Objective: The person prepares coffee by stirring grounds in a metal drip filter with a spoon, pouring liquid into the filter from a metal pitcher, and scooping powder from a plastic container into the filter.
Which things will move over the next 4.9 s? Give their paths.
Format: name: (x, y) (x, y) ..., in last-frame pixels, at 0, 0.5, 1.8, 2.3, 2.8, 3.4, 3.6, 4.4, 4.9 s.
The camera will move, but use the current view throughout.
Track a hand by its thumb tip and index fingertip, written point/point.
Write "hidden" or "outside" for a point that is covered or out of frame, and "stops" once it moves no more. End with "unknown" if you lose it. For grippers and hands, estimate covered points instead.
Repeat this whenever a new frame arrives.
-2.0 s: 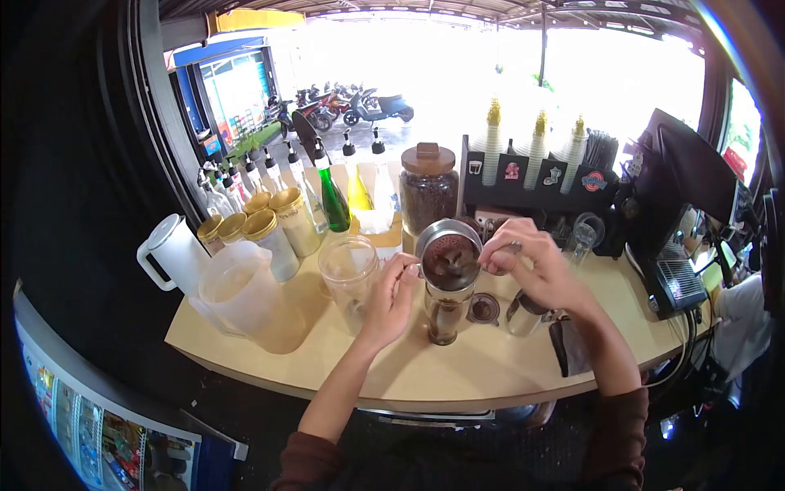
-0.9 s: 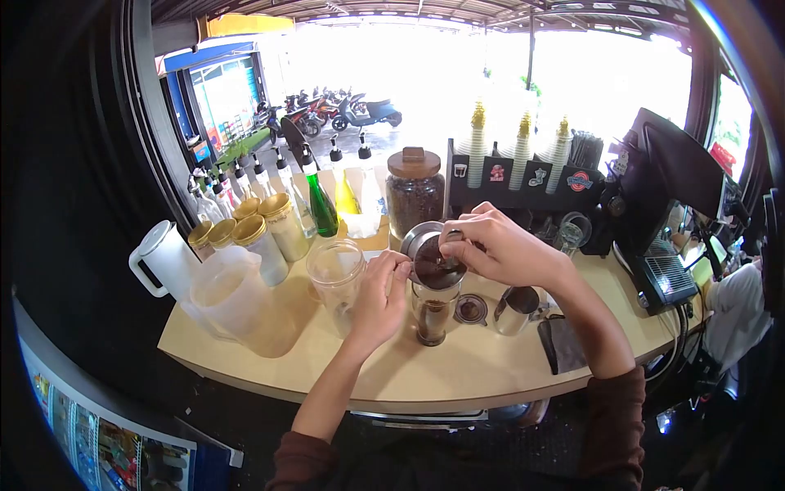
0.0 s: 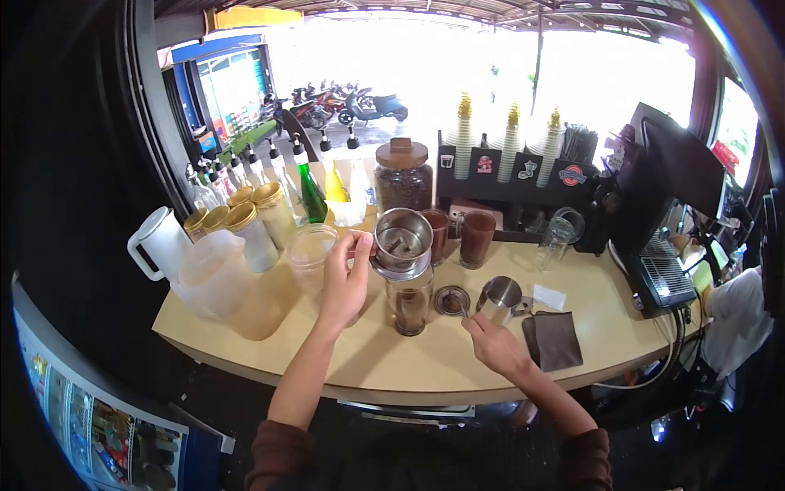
metal drip coffee filter: (402, 242) (403, 246) (411, 245) (413, 251) (413, 251) (412, 250) (414, 252) (410, 249) (409, 245)
small metal pitcher: (498, 300) (498, 300) (498, 263) (459, 213) (447, 206) (439, 194) (428, 196) (442, 192) (445, 194)
left hand: (367, 236)/(372, 244) (364, 240)/(373, 248) (377, 254)/(386, 255) stops
right hand: (477, 335)/(468, 324) (468, 342)/(461, 330) (525, 253)/(530, 262) (468, 190)/(491, 191) (447, 178)/(469, 176) (440, 166)/(460, 163) (426, 172)/(447, 165) (443, 169)/(462, 166) (445, 168)/(462, 168)

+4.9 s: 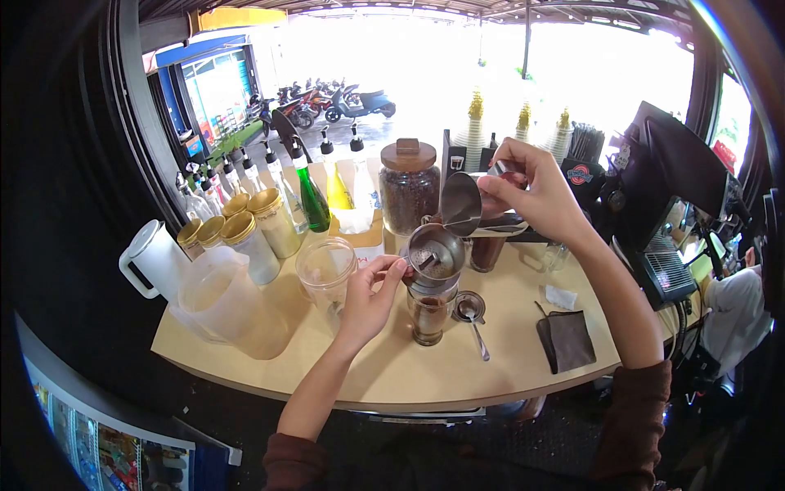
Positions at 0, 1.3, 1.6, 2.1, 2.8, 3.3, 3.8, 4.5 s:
metal drip coffee filter: (434, 258) (422, 249) (425, 257) (428, 260) (421, 258) (419, 250) (438, 264) (436, 269)
small metal pitcher: (475, 205) (476, 225) (477, 220) (470, 207) (527, 295) (517, 305) stops
left hand: (401, 263)/(410, 266) (401, 265)/(394, 262) (403, 269)/(396, 265) (398, 264)/(395, 263) (380, 260)/(386, 259) (376, 251)/(382, 252) (398, 267)/(403, 267) (407, 291)/(404, 283)
right hand: (481, 180)/(496, 179) (490, 206)/(504, 197) (490, 198)/(506, 194) (480, 183)/(500, 184) (553, 278)/(559, 286) (541, 297)/(545, 309) (542, 304)/(544, 315) (542, 304)/(544, 316)

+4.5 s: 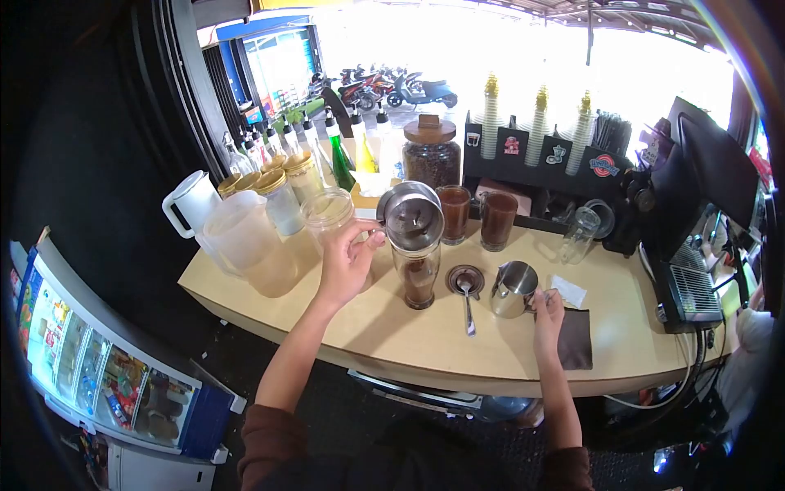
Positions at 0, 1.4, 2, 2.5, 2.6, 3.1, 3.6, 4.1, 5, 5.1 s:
clear plastic powder container: (329, 223) (329, 223) (329, 223) (347, 230) (356, 232) (355, 250) stops
left hand: (381, 235)/(383, 230) (381, 224)/(388, 229) (330, 255)/(294, 224) (347, 273)/(331, 229) (348, 276)/(332, 229) (343, 289)/(326, 233) stops
right hand: (538, 289)/(539, 301) (537, 291)/(537, 301) (547, 286)/(554, 289) (384, 238)/(379, 220) (349, 231)/(341, 217) (385, 266)/(378, 265) (355, 271)/(346, 262) (342, 269)/(341, 263) (341, 258)/(342, 258) (331, 257)/(330, 256)

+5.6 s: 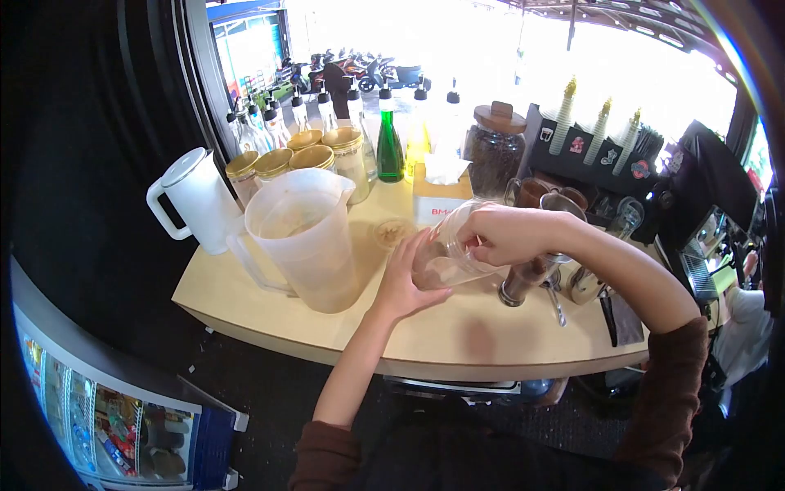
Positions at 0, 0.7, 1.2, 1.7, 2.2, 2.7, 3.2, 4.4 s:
clear plastic powder container: (456, 248) (435, 232) (425, 227) stops
white plastic scoop: (451, 261) (511, 185) (597, 205) (587, 199) (584, 197) (584, 200) (590, 199) (590, 215)
left hand: (448, 291)/(427, 229) (449, 280)/(416, 227) stops
right hand: (477, 256)/(477, 252) (546, 187)/(538, 183) (621, 212)/(615, 210) (611, 208)/(605, 202) (607, 206)/(601, 199) (608, 209)/(602, 203) (613, 210)/(607, 203) (614, 232)/(610, 217)

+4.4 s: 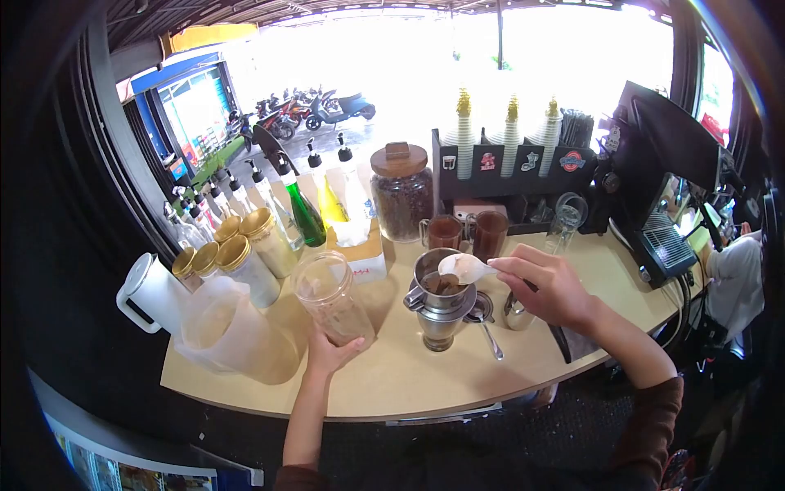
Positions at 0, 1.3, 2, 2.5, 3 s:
white plastic scoop: (470, 269) (414, 240) hidden hidden hidden
left hand: (362, 339)/(334, 307) (363, 340)/(324, 301) (354, 339)/(314, 304) (408, 332)/(364, 297) (449, 306)/(422, 272)
right hand: (505, 279)/(495, 266) (453, 238)/(438, 230) (406, 261)/(389, 253) (554, 296)/(552, 291) (552, 304)/(555, 309)

